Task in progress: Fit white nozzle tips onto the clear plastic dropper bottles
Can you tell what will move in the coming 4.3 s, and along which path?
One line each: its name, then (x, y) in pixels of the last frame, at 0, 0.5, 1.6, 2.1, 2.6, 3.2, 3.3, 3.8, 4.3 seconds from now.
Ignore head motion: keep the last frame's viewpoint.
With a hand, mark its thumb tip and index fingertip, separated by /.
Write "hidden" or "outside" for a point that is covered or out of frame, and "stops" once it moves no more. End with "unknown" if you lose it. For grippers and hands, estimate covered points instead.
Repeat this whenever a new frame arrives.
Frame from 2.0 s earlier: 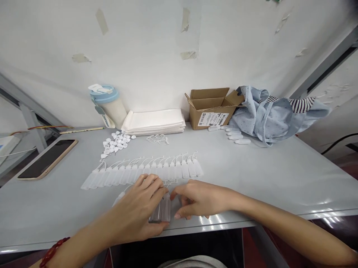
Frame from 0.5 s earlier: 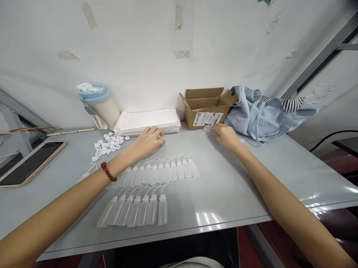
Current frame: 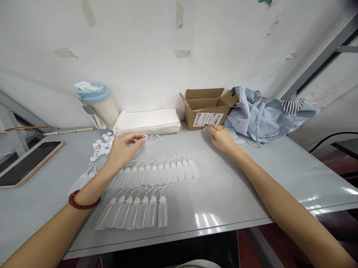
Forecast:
clear plastic dropper bottle: (207, 129) (208, 130) (193, 140) (177, 163) (174, 169) (173, 169) (174, 169) (171, 169) (175, 171)
white nozzle tip with tether: (144, 138) (145, 144) (156, 155) (162, 165) (165, 168) stops
left hand: (147, 137)/(148, 137) (150, 140)/(150, 149) (159, 152)/(160, 160) (169, 162)/(164, 175) (167, 164)/(169, 169) (169, 169)/(173, 172) (170, 168)/(174, 172) (172, 171)/(174, 178) (172, 170)/(174, 171)
right hand: (212, 135)/(205, 130) (210, 135)/(205, 128) (192, 143)/(194, 144) (176, 167)/(176, 163) (170, 177)/(167, 164) (176, 173)/(166, 165) (175, 173)/(167, 165) (175, 175)/(162, 168) (176, 174)/(167, 167)

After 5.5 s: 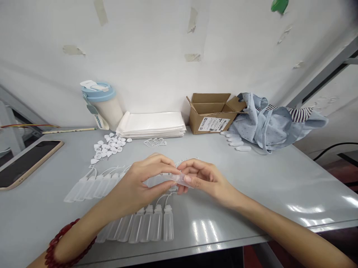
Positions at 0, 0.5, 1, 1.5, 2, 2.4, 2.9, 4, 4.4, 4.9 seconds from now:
clear plastic dropper bottle: (186, 180) (182, 175) (180, 180) (185, 178) (184, 185) (184, 195) (184, 233) (178, 223) stops
white nozzle tip with tether: (176, 177) (176, 171) (177, 172) (182, 167) (183, 171) (182, 177) (185, 208) (176, 202) stops
left hand: (174, 180)/(184, 176) (176, 173)/(167, 146) (181, 176)/(177, 160) (176, 177)/(181, 166) (184, 189)/(185, 173) (183, 203)/(188, 182) (180, 237)/(192, 221) (173, 234)/(179, 218) (171, 235)/(180, 216) (167, 207)/(169, 189)
right hand: (184, 178)/(177, 171) (181, 187)/(180, 169) (177, 193)/(181, 178) (182, 178)/(190, 169) (179, 181)/(188, 173) (198, 157)/(194, 174) (210, 143)/(210, 159) (209, 146)/(210, 163) (209, 146)/(211, 163) (214, 140)/(214, 155)

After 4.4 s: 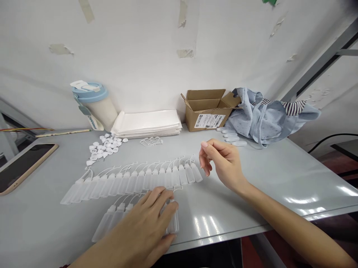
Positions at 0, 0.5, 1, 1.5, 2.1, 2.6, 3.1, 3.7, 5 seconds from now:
clear plastic dropper bottle: hidden hidden hidden hidden hidden hidden (232, 138) (245, 141) (182, 171)
white nozzle tip with tether: hidden hidden hidden hidden (143, 141) (138, 143) (135, 141) (136, 138) (174, 167)
left hand: (168, 231)/(176, 213) (163, 204)/(165, 187) (148, 150)/(147, 150) (145, 144)/(145, 144) (141, 146)/(143, 148) (132, 143)/(135, 142) (129, 142)/(132, 141) (135, 144)/(134, 141) (171, 170)/(173, 171)
right hand: (202, 143)/(204, 159) (206, 136)/(208, 152) (214, 135)/(212, 136) (221, 137)/(219, 132) (230, 138)/(226, 133) (236, 135)/(237, 133) (232, 140)/(231, 138) (245, 141)/(250, 148) (178, 178)/(174, 175)

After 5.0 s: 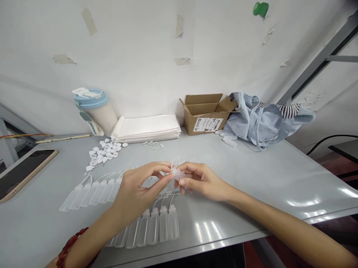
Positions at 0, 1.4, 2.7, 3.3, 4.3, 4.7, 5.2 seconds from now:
clear plastic dropper bottle: (181, 175) (180, 178) (190, 197) (187, 225) (183, 223) stops
white nozzle tip with tether: (173, 171) (171, 173) (184, 179) (184, 208) stops
left hand: (170, 174)/(173, 175) (174, 176)/(172, 173) (185, 203)/(188, 185) (179, 236)/(186, 214) (187, 243)/(184, 210) (172, 196)/(168, 174) (147, 148)/(149, 148)
right hand: (178, 182)/(173, 179) (181, 183)/(172, 169) (184, 177)/(192, 185) (204, 144)/(203, 163) (220, 126)/(220, 138) (224, 137)/(223, 138) (230, 141)/(227, 136)

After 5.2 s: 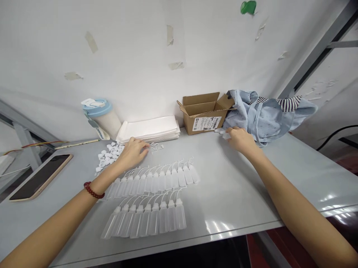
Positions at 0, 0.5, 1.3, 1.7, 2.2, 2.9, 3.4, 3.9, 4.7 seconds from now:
clear plastic dropper bottle: (226, 136) (225, 137) (190, 154) (188, 154) (189, 155) (191, 155) (188, 160) (188, 158) (188, 192)
white nozzle tip with tether: hidden (162, 145) (181, 153) (180, 152) (181, 153) (187, 143) (188, 146) (188, 148) (186, 174)
left hand: (149, 149)/(151, 149) (167, 145)/(164, 143) (180, 153)/(181, 156) (183, 154)/(184, 154) (187, 155)/(184, 154) (182, 151)/(177, 137) (190, 166)/(191, 148) (188, 167)/(187, 149) (192, 200)/(192, 181)
right hand: (230, 138)/(226, 134) (228, 140)/(224, 136) (190, 156)/(182, 149) (191, 156)/(180, 149) (190, 157)/(182, 151) (189, 150)/(187, 147) (191, 155)/(183, 152) (185, 161)/(187, 155) (199, 143)/(198, 148)

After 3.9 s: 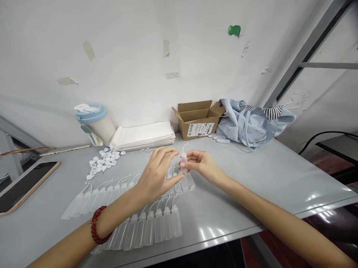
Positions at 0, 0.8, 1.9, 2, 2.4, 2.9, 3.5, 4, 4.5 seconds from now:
clear plastic dropper bottle: (183, 164) (185, 198) (186, 223) (186, 223) (185, 223) (185, 224) (185, 221) stops
white nozzle tip with tether: (183, 153) (182, 180) (183, 204) stops
left hand: (183, 172)/(182, 155) (188, 206)/(188, 186) (186, 231)/(187, 213) (186, 231)/(187, 214) (184, 231)/(186, 214) (184, 232)/(186, 215) (148, 154)/(149, 153) (154, 149)/(153, 153) (152, 153)/(151, 155)
right hand: (180, 167)/(182, 161) (194, 149)/(193, 153) (204, 134)/(207, 145) (204, 134)/(207, 144) (208, 131)/(210, 140) (211, 129)/(212, 139) (222, 144)/(217, 138) (221, 145)/(217, 140) (221, 147)/(213, 142)

